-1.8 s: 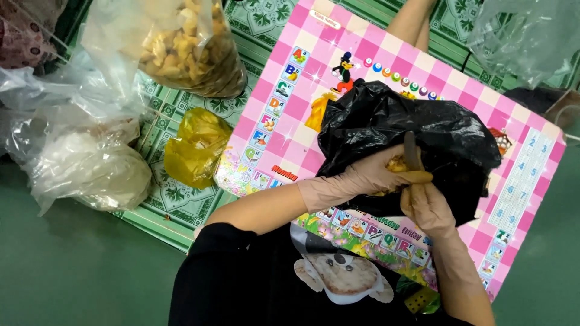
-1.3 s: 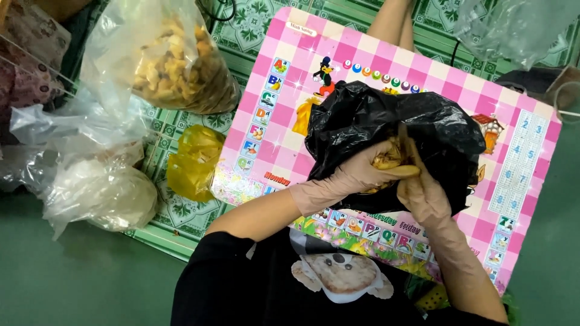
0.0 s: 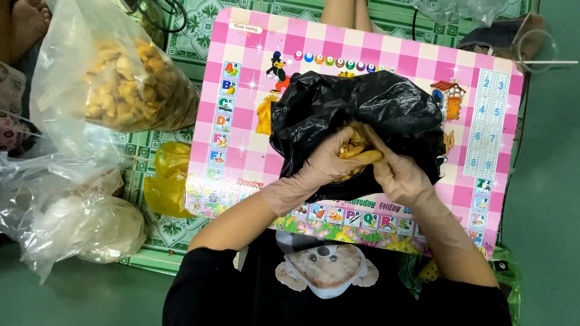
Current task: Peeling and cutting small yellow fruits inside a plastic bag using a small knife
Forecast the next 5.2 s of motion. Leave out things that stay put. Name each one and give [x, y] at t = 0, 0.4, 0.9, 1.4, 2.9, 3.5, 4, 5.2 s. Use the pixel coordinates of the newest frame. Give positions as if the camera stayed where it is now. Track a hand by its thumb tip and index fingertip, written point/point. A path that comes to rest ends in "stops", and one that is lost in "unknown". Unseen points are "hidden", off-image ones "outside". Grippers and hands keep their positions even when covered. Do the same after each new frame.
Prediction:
small knife with orange handle: [373, 150] [374, 160] [380, 172] [383, 167] [387, 170] [390, 167] [374, 157] [401, 168]
black plastic bag: [358, 131] [359, 132] [346, 135] [354, 133] [353, 133] stops
knobby yellow piece of produce: [352, 146] [346, 141] [322, 130] hidden hidden hidden hidden [324, 140]
left hand: [373, 164]/[363, 150] [367, 160]/[352, 135] [336, 134]/[334, 122] [368, 152]/[369, 134] [370, 165]/[379, 123] [345, 144]/[330, 135] [357, 159]/[360, 141] [329, 124]/[343, 126]
right hand: [378, 157]/[370, 133] [382, 149]/[366, 144] [374, 163]/[360, 149] [383, 148]/[376, 154] [395, 147]/[391, 183] [399, 141]/[396, 165] [368, 165]/[375, 143] [407, 137]/[395, 163]

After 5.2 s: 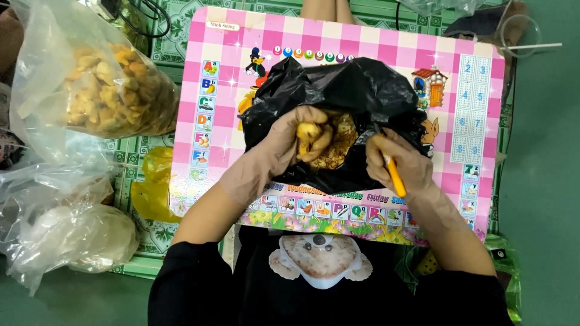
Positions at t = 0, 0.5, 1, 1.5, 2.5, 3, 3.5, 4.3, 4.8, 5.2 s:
small knife with orange handle: [388, 159] [359, 152] [353, 149] [356, 148] [381, 156] [390, 149] [378, 154] [367, 165] [365, 160] [361, 161]
black plastic bag: [335, 122] [339, 123] [340, 122] [340, 122] [332, 123] [336, 121] [335, 121] [334, 126] [323, 122] [325, 120]
knobby yellow piece of produce: [308, 135] [304, 140] [298, 135] [293, 136] [303, 132] [329, 128] hidden hidden hidden [305, 128]
left hand: [312, 118]/[326, 120] [301, 118]/[316, 136] [294, 117]/[309, 138] [299, 109]/[311, 142] [339, 125]/[343, 132] [343, 131]/[345, 127] [296, 124]/[294, 123] [306, 126]/[336, 117] [321, 114]/[317, 92] [306, 123]/[310, 89]
right hand: [393, 129]/[382, 155] [350, 151]/[349, 119] [353, 158]/[352, 125] [354, 150]/[350, 124] [378, 141]/[379, 166] [386, 149]/[380, 151] [369, 146]/[365, 155] [362, 177]/[339, 139] [368, 177]/[336, 150] [352, 174]/[349, 129]

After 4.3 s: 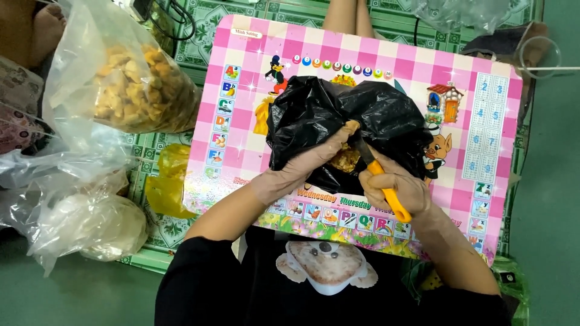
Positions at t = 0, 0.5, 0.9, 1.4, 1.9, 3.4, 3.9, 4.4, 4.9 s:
small knife with orange handle: [377, 172] [376, 168] [371, 169] [369, 162] [372, 160] [372, 162] [387, 146] [379, 159] [383, 156]
black plastic bag: [346, 132] [335, 128] [338, 126] [348, 128] [345, 129] [333, 124] [329, 117] [339, 123] [341, 124]
knobby yellow piece of produce: hidden hidden [317, 132] [338, 151] [336, 153] hidden [315, 118] [320, 128] [326, 134]
left hand: [318, 131]/[349, 124] [333, 120]/[331, 99] [319, 128]/[324, 96] [346, 137]/[357, 124] [349, 126]/[354, 142] [334, 99]/[341, 109] [319, 107]/[318, 73] [322, 107]/[335, 104] [330, 112]/[341, 96]
right hand: [371, 184]/[350, 145] [378, 184]/[347, 156] [362, 181]/[361, 137] [356, 177]/[370, 140] [362, 180]/[365, 139] [385, 183]/[363, 152] [386, 168]/[379, 120] [372, 166]/[367, 129] [377, 153]/[377, 123]

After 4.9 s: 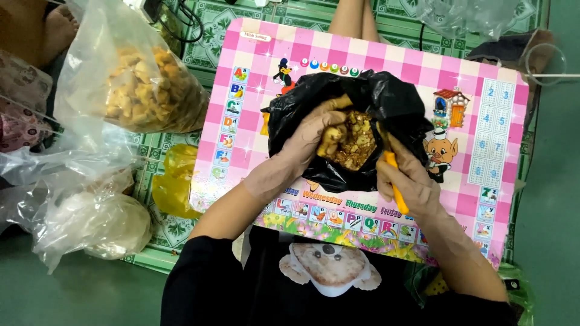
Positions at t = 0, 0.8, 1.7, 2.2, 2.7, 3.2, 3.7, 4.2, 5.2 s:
small knife with orange handle: [390, 161] [387, 152] [375, 156] [371, 158] [366, 156] [359, 154] [356, 151] [354, 143] [356, 142]
knobby yellow piece of produce: [333, 139] [354, 125] [358, 146] [355, 145] [353, 148] [351, 146] [350, 145] [349, 139] [347, 134]
left hand: [338, 117]/[349, 102] [343, 137]/[356, 106] [361, 163]/[371, 135] [358, 166]/[363, 145] [362, 165]/[363, 142] [362, 165]/[363, 143] [367, 162]/[366, 143] [359, 152]/[363, 140] [358, 147]/[358, 126]
right hand: [384, 159]/[384, 128] [375, 168]/[381, 125] [374, 173]/[379, 133] [382, 160]/[365, 141] [371, 165]/[363, 140] [369, 167]/[362, 140] [367, 169]/[363, 146] [369, 149]/[356, 125] [362, 151]/[367, 118]

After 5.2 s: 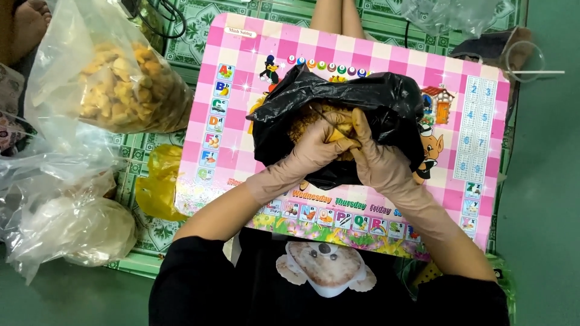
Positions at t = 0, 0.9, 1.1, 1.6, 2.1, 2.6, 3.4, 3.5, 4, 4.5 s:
small knife with orange handle: [350, 140] [352, 140] [351, 138] [353, 130] [360, 127] [362, 145] stops
right hand: [355, 149]/[361, 116] [355, 146]/[358, 118] [354, 145]/[354, 116] [360, 148]/[360, 134] [365, 144]/[362, 115] [361, 155]/[360, 113] [366, 163]/[358, 129] [365, 162]/[358, 131] [361, 155]/[356, 132] [363, 151]/[357, 124]

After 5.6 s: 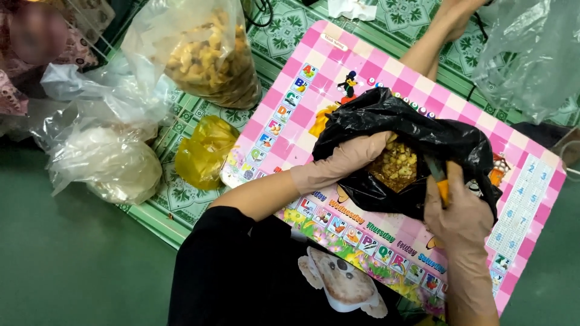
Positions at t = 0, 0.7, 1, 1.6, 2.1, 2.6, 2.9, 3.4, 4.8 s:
small knife with orange handle: [442, 184] [435, 181] [433, 179] [428, 178] [425, 179] [421, 172] [421, 178] stops
left hand: [372, 123]/[384, 116] [401, 138]/[410, 133] [395, 137]/[411, 129] [398, 146]/[413, 129] [397, 146]/[410, 136] [404, 141]/[408, 147] [398, 133]/[409, 136] [394, 143]/[396, 148] [401, 141]/[407, 146]
right hand: [432, 182]/[454, 159] [432, 181]/[442, 152] [429, 180]/[439, 153] [423, 180]/[432, 154] [420, 181]/[428, 156] [426, 179]/[426, 163] [418, 181]/[422, 162] [421, 182]/[428, 160] [420, 179]/[429, 154]

